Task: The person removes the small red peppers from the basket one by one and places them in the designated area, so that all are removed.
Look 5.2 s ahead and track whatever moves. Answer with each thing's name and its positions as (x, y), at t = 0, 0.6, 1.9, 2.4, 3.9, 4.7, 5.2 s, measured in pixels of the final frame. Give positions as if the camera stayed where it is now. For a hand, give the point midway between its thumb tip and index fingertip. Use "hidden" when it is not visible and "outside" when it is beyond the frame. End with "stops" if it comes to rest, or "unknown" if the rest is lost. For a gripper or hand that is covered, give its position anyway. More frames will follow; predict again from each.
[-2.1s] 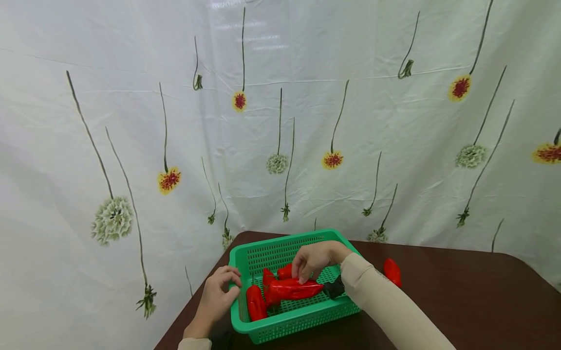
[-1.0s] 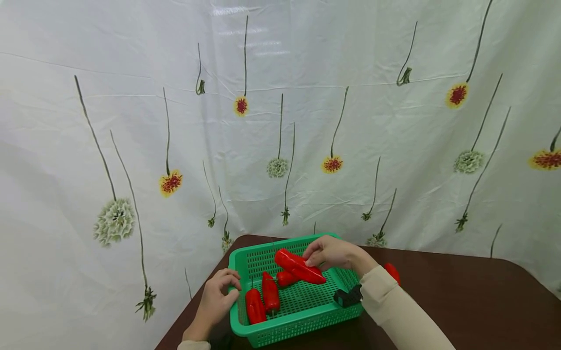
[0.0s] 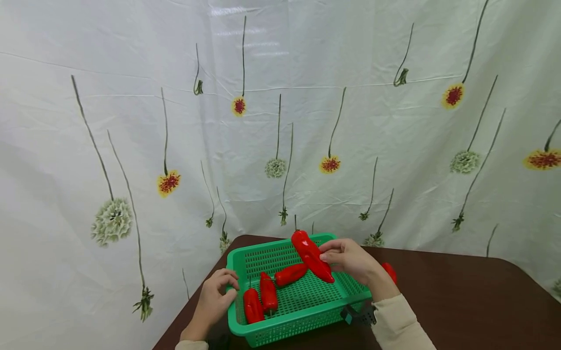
small red pepper: (312, 256) (319, 251) (345, 244) (363, 242) (392, 259) (406, 272) (404, 278)
right hand: (308, 251) (315, 251) (340, 244) (357, 240) (387, 260) (395, 274) (395, 281)

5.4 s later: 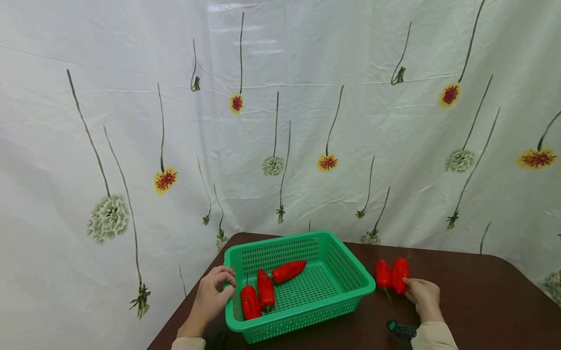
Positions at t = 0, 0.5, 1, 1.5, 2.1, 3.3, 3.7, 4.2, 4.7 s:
right hand: (392, 279) (392, 279) (392, 279) (395, 280) (393, 280) (366, 247) (345, 245) (331, 246) (319, 242)

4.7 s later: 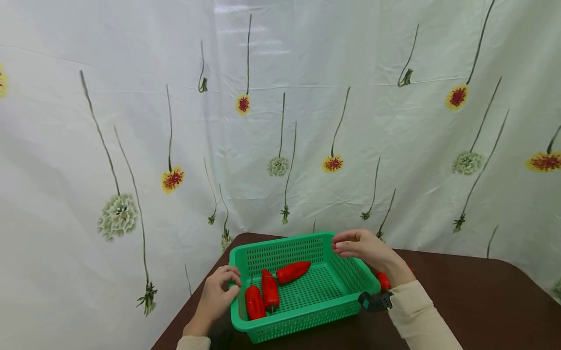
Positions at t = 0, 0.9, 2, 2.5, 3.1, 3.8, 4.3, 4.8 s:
right hand: (325, 243) (301, 247) (286, 249) (284, 253) (279, 257) (280, 266) (278, 261) (281, 265)

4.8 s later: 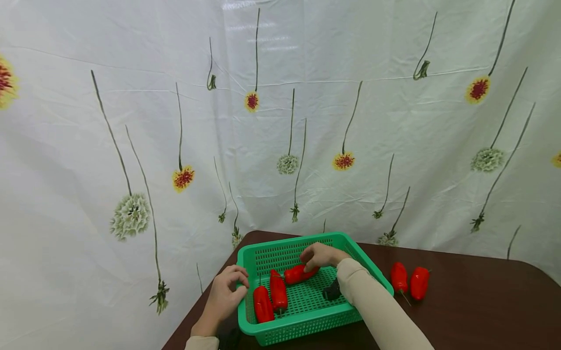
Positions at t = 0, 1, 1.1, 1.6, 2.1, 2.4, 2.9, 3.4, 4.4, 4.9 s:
small red pepper: (301, 273) (301, 277) (301, 277) (301, 278) (300, 279) (300, 279) (300, 281) (298, 278) (292, 271) (291, 268)
right hand: (291, 264) (295, 273) (295, 274) (296, 277) (296, 277) (296, 279) (296, 280) (294, 278) (288, 273) (286, 270)

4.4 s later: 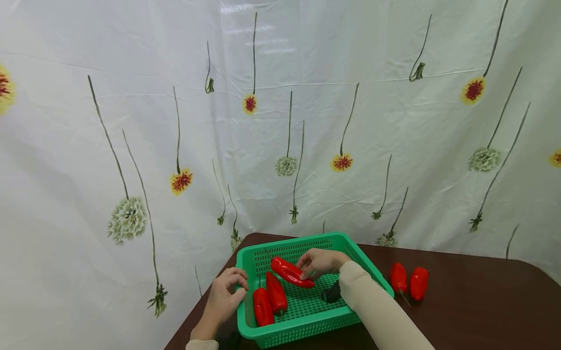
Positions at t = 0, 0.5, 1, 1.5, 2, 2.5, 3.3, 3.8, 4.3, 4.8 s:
small red pepper: (291, 273) (289, 270) (288, 262) (287, 258) (287, 260) (292, 256) (300, 255) (306, 256) (311, 259) (317, 259)
right hand: (287, 275) (285, 272) (283, 265) (283, 260) (284, 261) (289, 259) (296, 259) (301, 260) (306, 262) (310, 263)

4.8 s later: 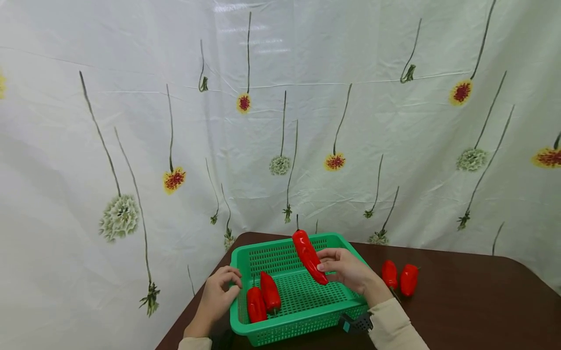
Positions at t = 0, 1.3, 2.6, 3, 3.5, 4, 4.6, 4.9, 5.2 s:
small red pepper: (309, 257) (329, 251) (355, 244) (366, 243) (375, 242) (384, 244) (396, 247) (407, 249) (411, 251)
right hand: (303, 261) (323, 255) (346, 248) (358, 248) (367, 247) (376, 249) (388, 252) (398, 254) (404, 258)

